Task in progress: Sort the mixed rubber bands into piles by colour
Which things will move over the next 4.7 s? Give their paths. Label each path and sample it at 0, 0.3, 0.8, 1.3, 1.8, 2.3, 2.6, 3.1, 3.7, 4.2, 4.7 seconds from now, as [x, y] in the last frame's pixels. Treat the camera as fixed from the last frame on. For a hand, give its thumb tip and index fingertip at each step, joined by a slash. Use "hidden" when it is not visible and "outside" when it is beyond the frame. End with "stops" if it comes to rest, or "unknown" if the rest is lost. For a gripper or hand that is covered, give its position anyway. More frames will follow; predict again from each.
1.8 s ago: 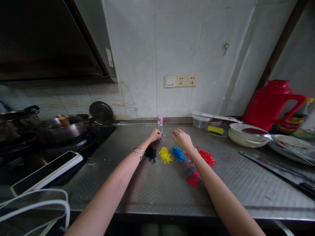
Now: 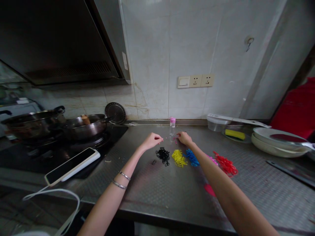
pink rubber band: [176, 141] [176, 141] [176, 141] [176, 141] [176, 142] [176, 141] [193, 142] hidden hidden hidden hidden
left hand: [163, 139]/[163, 143] [163, 140]/[163, 144] [166, 139]/[167, 140] [175, 138]/[174, 140] [175, 138]/[174, 141] [177, 139]/[175, 141] [193, 142]/[191, 143] [192, 143]/[194, 144] [156, 138]/[156, 138] [156, 138]/[156, 142] [154, 137]/[154, 140]
right hand: [179, 137]/[177, 135] [182, 137]/[179, 135] [205, 149]/[200, 146] [217, 156]/[210, 153] [221, 159]/[215, 156] [223, 159]/[217, 155] [223, 154]/[217, 151] [215, 149]/[209, 146] [178, 142]/[176, 139] [182, 142]/[179, 138] [210, 150]/[206, 142]

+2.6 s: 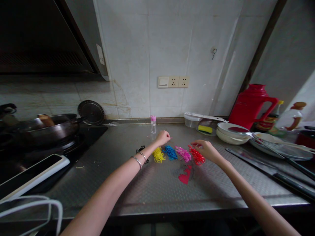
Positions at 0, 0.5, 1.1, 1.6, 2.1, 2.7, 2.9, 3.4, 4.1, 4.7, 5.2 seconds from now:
black rubber band: [133, 161] [133, 161] [133, 161] [133, 161] [133, 161] [133, 162] [134, 161] [137, 152] hidden hidden hidden
left hand: [171, 138]/[170, 140] [170, 139]/[172, 141] [137, 137]/[137, 138] [136, 138]/[137, 141] [134, 137]/[135, 140] [131, 163]/[131, 162] [134, 162]/[133, 163] [135, 151]/[137, 153] [138, 141]/[138, 143] [150, 131]/[143, 125] [157, 128]/[153, 123]
right hand: [195, 147]/[191, 145] [189, 143]/[184, 141] [158, 140]/[157, 137] [161, 140]/[159, 136] [185, 144]/[182, 138] [185, 147]/[181, 142] [186, 146]/[182, 142] [190, 142]/[187, 138] [193, 141]/[191, 136] [189, 142]/[187, 137] [189, 142]/[186, 138]

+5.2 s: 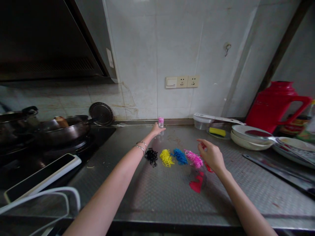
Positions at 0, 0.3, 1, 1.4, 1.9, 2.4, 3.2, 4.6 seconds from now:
pink bottle cap: [161, 121] [160, 121] [157, 121] [160, 124] [161, 119] [169, 126] [171, 140] [170, 140]
right hand: [201, 145]/[197, 141] [200, 146]/[197, 141] [192, 141]/[189, 136] [159, 128]/[160, 121] [158, 123]/[160, 119] [168, 130]/[168, 126] [171, 143]/[168, 139] [152, 151]/[150, 149]

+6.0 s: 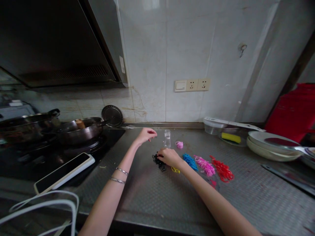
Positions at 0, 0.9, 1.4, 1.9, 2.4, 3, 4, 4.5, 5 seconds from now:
black rubber band: [156, 136] [168, 130] hidden hidden hidden hidden hidden hidden hidden
black rubber band: hidden hidden hidden hidden [157, 154] [164, 127] [161, 128] hidden hidden
left hand: [157, 135]/[157, 135] [169, 128]/[168, 128] [170, 142]/[169, 136] [165, 142]/[164, 137] [164, 144]/[163, 138] [149, 140]/[150, 138] [152, 142]/[152, 140] [155, 152]/[156, 151] [159, 157]/[161, 156]
right hand: [159, 158]/[158, 157] [160, 157]/[159, 157] [159, 157]/[158, 157] [160, 157]/[158, 157] [159, 154]/[158, 154] [165, 128]/[164, 129] [164, 129]/[161, 128] [168, 146]/[164, 145] [169, 152]/[164, 152]

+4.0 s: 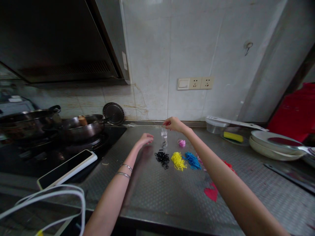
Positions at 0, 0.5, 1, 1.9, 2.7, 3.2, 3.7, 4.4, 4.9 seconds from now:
black rubber band: hidden hidden [162, 154] [159, 146] [163, 126] [164, 131] hidden hidden hidden
left hand: [154, 140]/[154, 138] [157, 149]/[158, 149] [162, 155]/[163, 154] [157, 147]/[158, 148] [161, 126]/[163, 127] [163, 128]/[165, 128] [159, 131]/[161, 131] [154, 144]/[156, 144] [153, 145]/[156, 145]
right hand: [167, 127]/[163, 126] [171, 144]/[167, 143] [171, 150]/[167, 150] [172, 148]/[168, 148] [173, 148]/[169, 148] [173, 148]/[169, 148] [167, 156]/[165, 153] [165, 158]/[163, 158] [165, 155]/[163, 154]

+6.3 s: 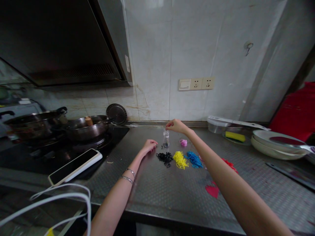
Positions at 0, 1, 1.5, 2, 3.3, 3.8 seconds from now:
black rubber band: hidden [159, 150] [159, 150] [161, 129] hidden hidden
left hand: [155, 145]/[158, 144] [160, 147]/[161, 148] [161, 147]/[161, 148] [159, 129]/[159, 130] [159, 140]/[159, 141] [158, 141]/[159, 142]
right hand: [167, 129]/[166, 128] [177, 146]/[176, 148] [179, 147]/[177, 148] [178, 147]/[177, 148] [167, 156]/[166, 155] [168, 153]/[166, 152]

